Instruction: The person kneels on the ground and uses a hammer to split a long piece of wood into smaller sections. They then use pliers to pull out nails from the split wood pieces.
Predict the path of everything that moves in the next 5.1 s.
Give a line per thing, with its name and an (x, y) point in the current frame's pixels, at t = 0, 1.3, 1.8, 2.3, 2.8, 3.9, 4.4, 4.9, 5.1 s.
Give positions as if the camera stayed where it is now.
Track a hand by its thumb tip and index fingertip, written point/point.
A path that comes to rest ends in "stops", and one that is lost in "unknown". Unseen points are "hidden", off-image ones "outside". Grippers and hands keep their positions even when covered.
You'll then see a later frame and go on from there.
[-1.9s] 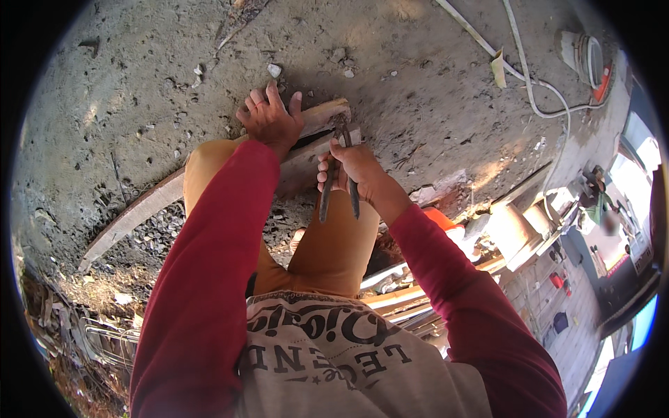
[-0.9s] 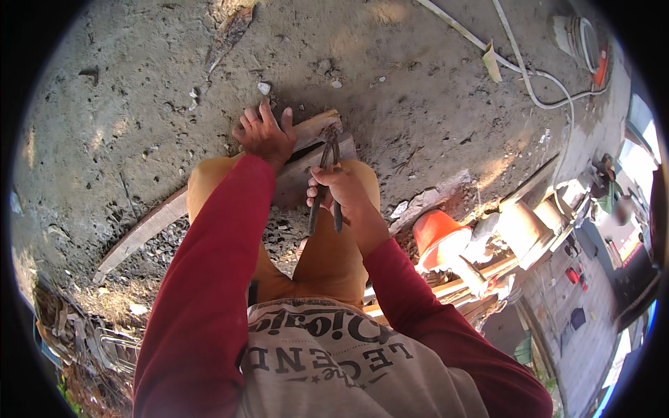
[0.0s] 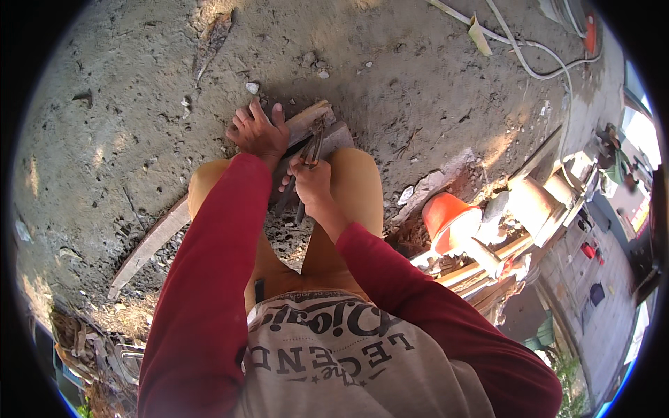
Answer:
pincer pliers with dark handles: (309, 159) (396, 183) (427, 185) (360, 177) (326, 160) (315, 164) (321, 160) (313, 164) (314, 162)
right hand: (290, 157)/(291, 162) (384, 183)/(385, 190) (418, 187)/(418, 190) (358, 180)/(351, 178) (321, 169)/(321, 169) (297, 173)/(305, 173) (315, 151)/(310, 172) (295, 158)/(294, 168) (301, 157)/(300, 169)

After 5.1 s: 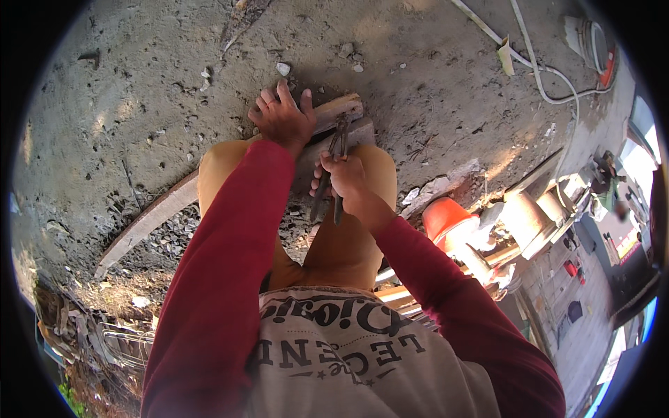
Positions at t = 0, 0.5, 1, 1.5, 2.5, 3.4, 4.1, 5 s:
pincer pliers with dark handles: (337, 157) (334, 153) (353, 153) (331, 151) (349, 156) (339, 161) (345, 162) (383, 148)
right hand: (324, 150)/(320, 161) (318, 143)/(314, 158) (344, 131)/(339, 155) (319, 140)/(317, 156) (337, 132)/(334, 153) (325, 157)/(327, 165) (332, 169)/(339, 163) (378, 166)/(377, 158)

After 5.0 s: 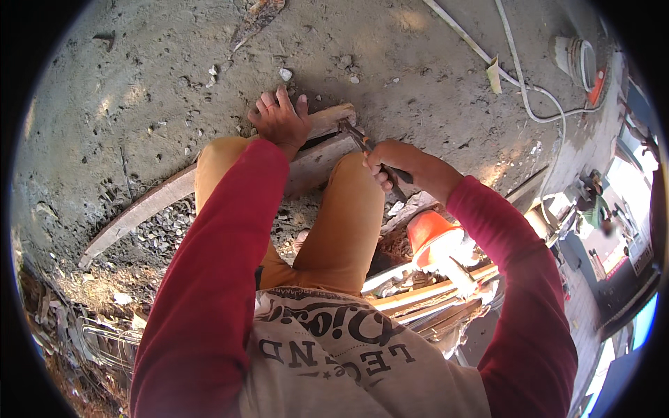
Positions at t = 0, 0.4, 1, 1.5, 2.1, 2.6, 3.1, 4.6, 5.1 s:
pincer pliers with dark handles: (372, 155) (341, 162) (363, 156) (368, 155) (428, 196) (419, 191) (408, 199) hidden (386, 200)
long wooden plank: (185, 182) (185, 182) (185, 182) (185, 182) (185, 182) (185, 182) (185, 182) (104, 236) hidden
left hand: (303, 98)/(282, 86) (302, 100)/(280, 88) (302, 100)/(282, 88) (301, 101)/(283, 89) (300, 98)/(281, 85) (301, 93)/(276, 81) (308, 81)/(286, 67) (88, 220)/(89, 196) unknown
right hand: (366, 171)/(366, 163) (338, 176)/(337, 170) (351, 175)/(362, 175) (364, 183)/(362, 175) (416, 208)/(418, 192) (415, 206)/(419, 187) (397, 204)/(402, 203) (389, 189)/(392, 185) (402, 196)/(405, 194)

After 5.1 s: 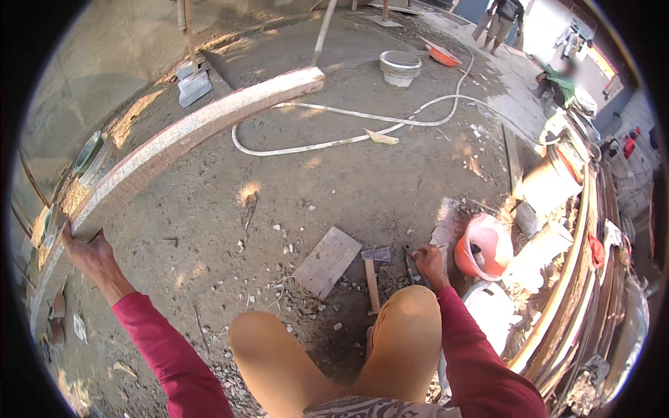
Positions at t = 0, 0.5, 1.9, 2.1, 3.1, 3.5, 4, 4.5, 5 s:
pincer pliers with dark handles: (411, 266) (406, 265) (410, 263) (412, 264) (410, 272) (414, 270) (424, 263) (338, 175) (340, 250)
long wooden plank: (96, 209) (75, 211) (269, 298) (268, 301) (270, 288) (282, 277) (303, 255) stops
left hand: (64, 222)/(67, 215) (66, 188)/(63, 184) (270, 319)/(257, 299) (271, 318)/(258, 298) (274, 309)/(259, 283) (287, 288)/(274, 275) (282, 242)/(274, 249) (277, 248)/(274, 258) (284, 247)/(281, 257)
right hand: (416, 252)/(420, 251) (394, 284)/(402, 281) (405, 283)/(409, 276) (408, 281)/(410, 276) (379, 281)/(385, 280) (411, 285)/(421, 266) (424, 272)/(425, 270) (330, 185)/(335, 177) (335, 261)/(339, 265)

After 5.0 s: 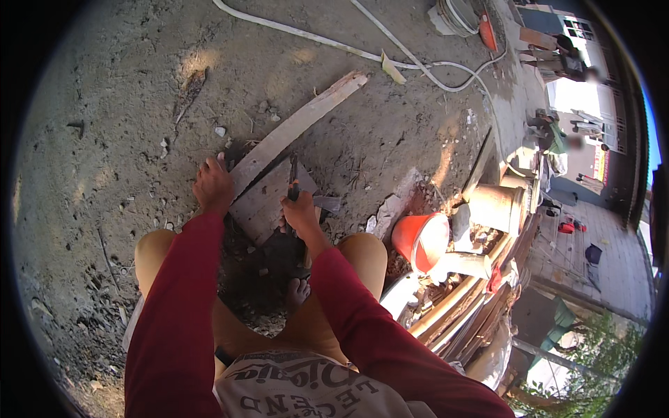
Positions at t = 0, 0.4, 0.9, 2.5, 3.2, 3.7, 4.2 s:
pincer pliers with dark handles: (294, 186) (289, 188) (286, 185) (538, 17) (564, 24) (548, 34) (297, 136)
left hand: (222, 157)/(214, 167) (220, 159)/(212, 165) (216, 161)/(208, 169) (210, 175)/(207, 183) stops
right hand: (283, 196)/(285, 199) (282, 200)/(286, 203) (278, 201)/(278, 204) (517, 24)/(506, 9) (547, 29)/(531, 8) (523, 36)/(515, 16) (295, 156)/(288, 154)

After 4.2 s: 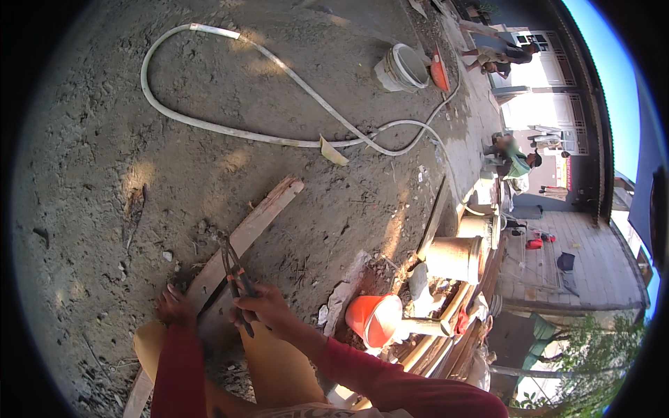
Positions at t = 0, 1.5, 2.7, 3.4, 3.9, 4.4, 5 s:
pincer pliers with dark handles: (236, 278) (233, 312) (235, 307) (229, 314) (230, 315) (233, 317) (229, 311)
left hand: (169, 288)/(168, 294) (178, 286)/(179, 291) (175, 282)/(171, 288) (173, 283)/(160, 286) (169, 281)/(157, 286) (171, 281)/(158, 287) (174, 282)/(163, 285)
right hand: (237, 298)/(232, 290) (238, 329)/(243, 328) (232, 320)/(239, 320) (222, 320)/(230, 323) (222, 318)/(221, 322) (219, 317)/(223, 321) (231, 322)/(239, 314)

